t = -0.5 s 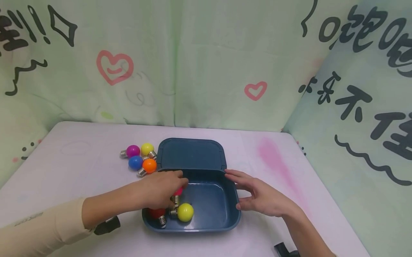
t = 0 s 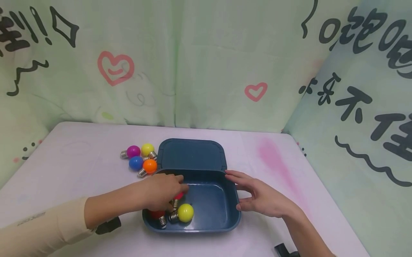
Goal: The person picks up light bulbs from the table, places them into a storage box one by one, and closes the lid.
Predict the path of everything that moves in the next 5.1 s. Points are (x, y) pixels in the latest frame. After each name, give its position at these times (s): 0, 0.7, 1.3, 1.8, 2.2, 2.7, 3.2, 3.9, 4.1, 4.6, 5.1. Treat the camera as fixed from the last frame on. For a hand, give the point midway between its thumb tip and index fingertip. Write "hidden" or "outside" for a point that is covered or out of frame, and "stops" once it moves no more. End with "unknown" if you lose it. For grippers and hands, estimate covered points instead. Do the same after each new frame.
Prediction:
orange light bulb: (149, 166) (149, 166) (149, 166) (149, 166) (149, 166) (149, 166) (149, 166) (149, 166) (149, 166) (152, 163) (155, 159)
left hand: (186, 202) (186, 203) (185, 189) (178, 176) (172, 166) (164, 157) (158, 159) (160, 167) (159, 167) (163, 166) (165, 161)

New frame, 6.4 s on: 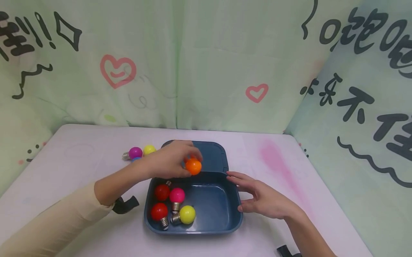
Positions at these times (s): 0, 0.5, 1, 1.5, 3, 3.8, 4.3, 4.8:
orange light bulb: (193, 166) (196, 182) (196, 188) (200, 192) (199, 199) stops
left hand: (201, 168) (204, 183) (205, 189) (208, 193) (207, 197) (198, 174) (183, 158) (173, 151)

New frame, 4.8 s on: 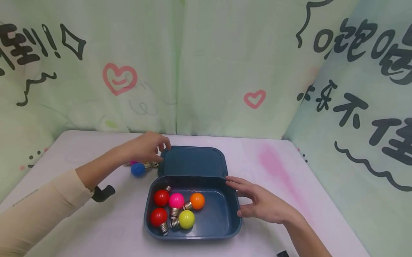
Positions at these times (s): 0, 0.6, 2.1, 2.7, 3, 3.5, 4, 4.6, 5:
yellow light bulb: (151, 156) (151, 156) (154, 154) (158, 149) (167, 149) (185, 156) (196, 172) (209, 195) (213, 207)
left hand: (173, 156) (165, 158) (164, 157) (168, 152) (176, 153) (194, 163) (206, 179) (217, 200) (222, 211)

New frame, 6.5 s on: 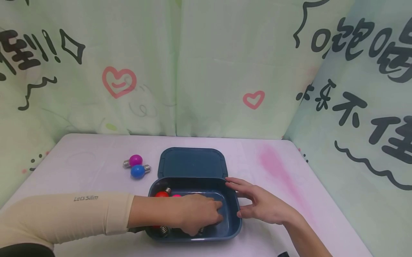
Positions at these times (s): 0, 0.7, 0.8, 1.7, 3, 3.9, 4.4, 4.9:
left hand: (215, 227) (214, 228) (214, 228) (212, 200) (167, 158) (155, 171) (151, 175) (153, 175)

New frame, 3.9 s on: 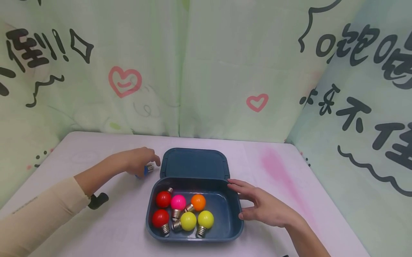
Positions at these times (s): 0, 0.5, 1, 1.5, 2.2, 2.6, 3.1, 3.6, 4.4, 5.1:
blue light bulb: (143, 171) (145, 173) (146, 172) (148, 168) (167, 166) (179, 169) (199, 178) (214, 193) (221, 210) (220, 220)
left hand: (158, 171) (154, 174) (155, 174) (160, 170) (177, 168) (190, 171) (210, 180) (224, 194) (229, 211) (228, 222)

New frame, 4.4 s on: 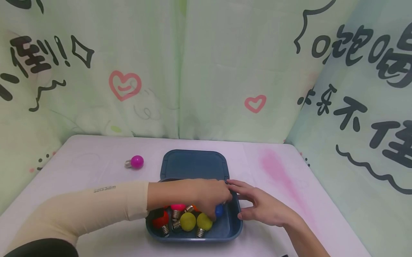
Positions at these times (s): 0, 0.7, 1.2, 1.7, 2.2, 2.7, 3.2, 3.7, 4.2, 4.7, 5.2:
blue light bulb: (220, 210) (219, 220) (217, 227) (217, 227) (214, 227) stops
left hand: (228, 211) (227, 222) (228, 228) (228, 228) (228, 222) (220, 196) (197, 170) (175, 158) (162, 155) (154, 157) (153, 160)

